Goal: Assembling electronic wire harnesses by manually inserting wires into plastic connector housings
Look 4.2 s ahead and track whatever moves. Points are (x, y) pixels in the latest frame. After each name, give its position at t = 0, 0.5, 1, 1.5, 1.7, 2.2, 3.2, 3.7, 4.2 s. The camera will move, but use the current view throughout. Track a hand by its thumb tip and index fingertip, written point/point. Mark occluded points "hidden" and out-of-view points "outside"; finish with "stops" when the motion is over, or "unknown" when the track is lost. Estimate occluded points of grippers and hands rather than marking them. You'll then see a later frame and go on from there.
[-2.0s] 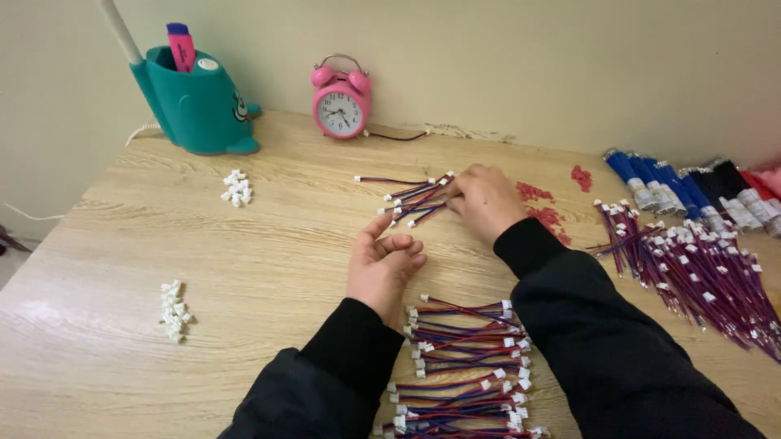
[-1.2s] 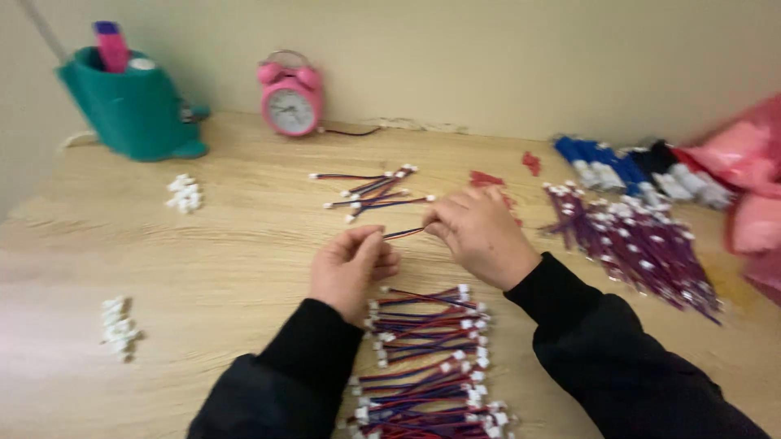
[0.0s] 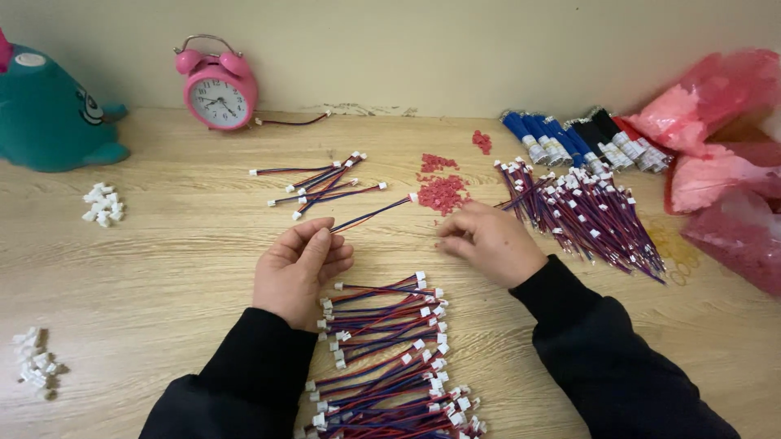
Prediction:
red and blue wire with white connectors: (371, 215) (372, 211) (353, 228) (353, 229) (351, 234) (356, 241) (348, 238) (368, 234) (369, 236)
left hand: (325, 233)/(331, 222) (327, 233)/(331, 221) (330, 233)/(334, 223) (333, 235)/(335, 222) (341, 238)/(343, 226) (355, 239)/(356, 236) (343, 237)/(346, 241) (339, 238)/(334, 220) (340, 240)/(335, 223)
right hand: (444, 246)/(441, 237) (441, 227)/(437, 224) (360, 232)/(357, 220) (355, 225)/(357, 213) (357, 235)/(362, 216) (357, 242)/(344, 214) (347, 239)/(343, 235) (359, 243)/(354, 230) (346, 243)/(342, 240)

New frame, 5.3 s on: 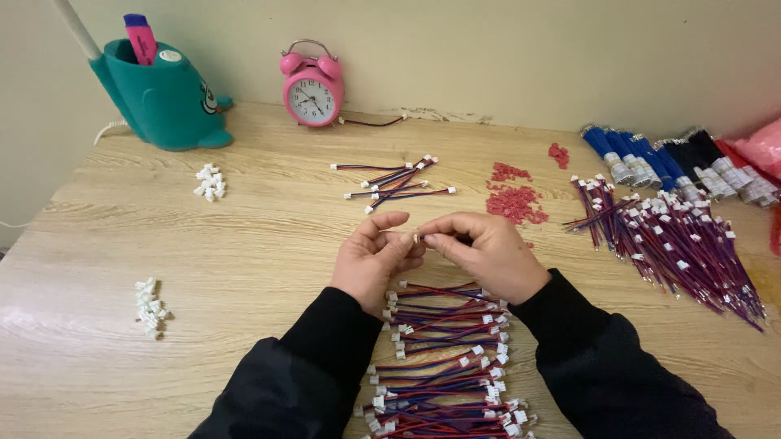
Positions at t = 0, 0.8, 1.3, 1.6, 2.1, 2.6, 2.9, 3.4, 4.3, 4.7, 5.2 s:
red and blue wire with white connectors: (437, 238) (435, 255) (428, 253) (428, 253) (428, 282) (439, 287) stops
red and blue wire with white connectors: (415, 194) (415, 194) (413, 199) (424, 226) (426, 197) (426, 206) (426, 201) (429, 206) (433, 212) (437, 211) (409, 226)
left hand: (409, 238)/(405, 219) (403, 234)/(398, 217) (388, 230)/(368, 208) (391, 222)/(394, 217) (370, 219)/(374, 210) (391, 225)/(394, 217) (396, 227)/(393, 218) (398, 228)/(398, 220) stops
right hand: (429, 237)/(419, 229) (440, 197)/(438, 189) (434, 202)/(444, 201) (449, 225)/(459, 222) (441, 284)/(444, 280) (535, 239)/(532, 234) (519, 237)/(521, 232) (505, 235)/(509, 233) (496, 216)/(496, 213) (462, 225)/(455, 217) (415, 227)/(412, 213)

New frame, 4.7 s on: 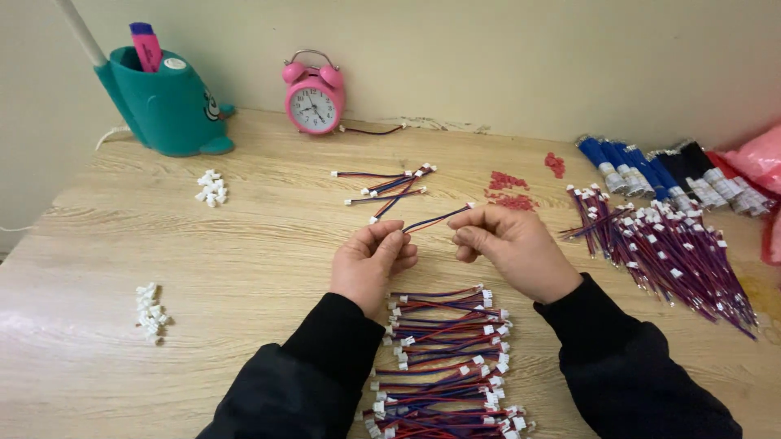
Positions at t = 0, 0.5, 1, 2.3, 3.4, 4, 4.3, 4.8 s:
red and blue wire with white connectors: (437, 218) (410, 233) (412, 230) (418, 236) (426, 277) (440, 293) stops
red and blue wire with white connectors: (387, 198) (387, 198) (387, 198) (387, 198) (387, 198) (393, 193) (418, 224) (441, 231)
left hand: (398, 235)/(401, 225) (399, 234)/(402, 226) (395, 233)/(393, 219) (400, 237)/(394, 219) (386, 228)/(380, 213) (383, 231)/(372, 213) (375, 220)/(366, 210) (393, 228)/(395, 219)
right hand: (461, 232)/(454, 224) (415, 233)/(412, 220) (415, 232)/(409, 223) (416, 240)/(409, 234) (422, 268)/(418, 272) (421, 194)/(421, 189) (459, 224)/(460, 226) (515, 240)/(514, 234)

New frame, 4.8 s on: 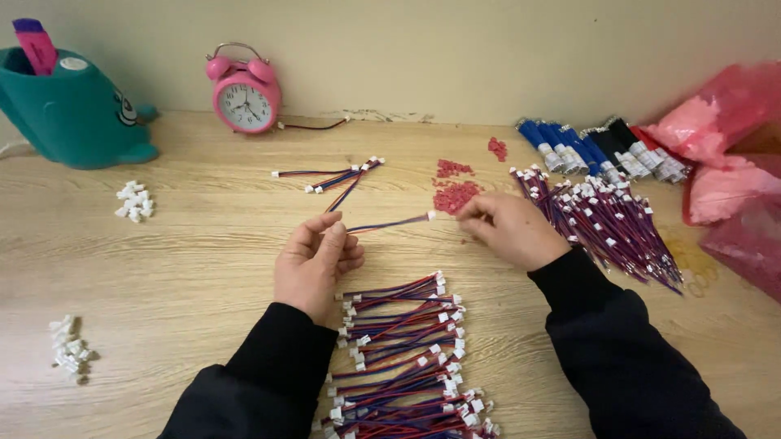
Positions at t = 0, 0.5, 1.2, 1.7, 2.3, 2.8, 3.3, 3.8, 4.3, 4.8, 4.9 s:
red and blue wire with white connectors: (388, 224) (389, 225) (383, 258) (342, 236) (335, 235) (351, 233) (349, 235) (349, 236) (351, 237) (345, 234) (345, 234)
right hand: (460, 226)/(459, 220) (460, 225)/(464, 224) (414, 214)/(415, 199) (355, 238)/(350, 224) (341, 232)/(333, 231) (341, 235)/(343, 228) (341, 235)/(341, 232) (341, 235)/(339, 235) (344, 238)/(340, 235) (347, 234)/(340, 227) (347, 235)/(342, 229)

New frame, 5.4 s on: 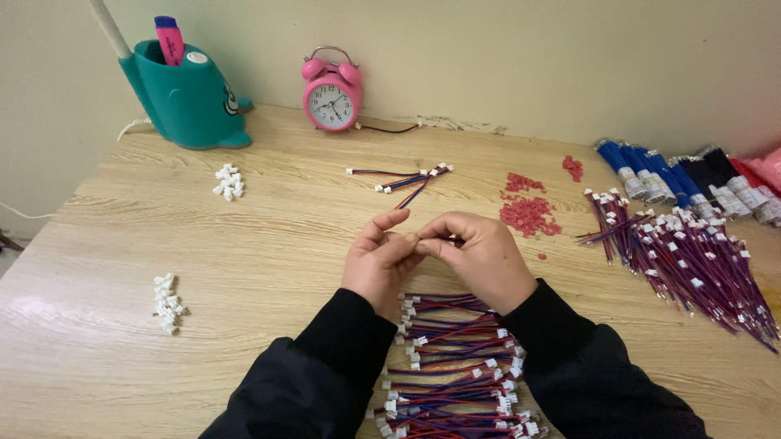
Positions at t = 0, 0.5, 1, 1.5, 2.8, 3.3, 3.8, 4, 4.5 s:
red and blue wire with white connectors: (439, 240) (438, 242) (432, 283) (443, 308) stops
red and blue wire with white connectors: (415, 193) (415, 193) (415, 193) (402, 206) (456, 220) (459, 222) stops
left hand: (411, 237)/(405, 216) (415, 240)/(408, 217) (405, 253)/(396, 214) (402, 247)/(380, 212) (404, 233)/(405, 221) stops
right hand: (417, 243)/(416, 235) (426, 245)/(418, 232) (427, 202)/(421, 194) (404, 207)/(413, 204) (549, 250)/(540, 255) (551, 253)/(532, 249) (546, 253)/(529, 249) (535, 262)/(531, 255) (514, 256)/(522, 256)

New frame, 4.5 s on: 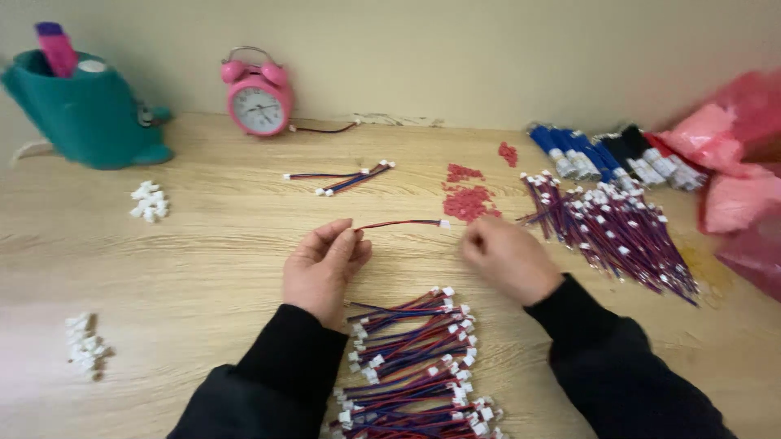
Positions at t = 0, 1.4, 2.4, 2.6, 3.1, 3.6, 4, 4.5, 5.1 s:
red and blue wire with white connectors: (400, 222) (363, 227) (365, 236) (364, 236) (372, 233) (368, 240) (377, 242) (385, 242) (371, 241)
left hand: (350, 234)/(349, 223) (354, 235)/(353, 222) (359, 240)/(348, 225) stops
right hand: (458, 245)/(467, 244) (373, 235)/(366, 224) (360, 242)/(364, 240) (362, 241)/(360, 240) (370, 238)/(366, 236) (361, 240)/(357, 240) (360, 246)/(358, 242) (373, 246)/(365, 241) (380, 242)/(369, 231)

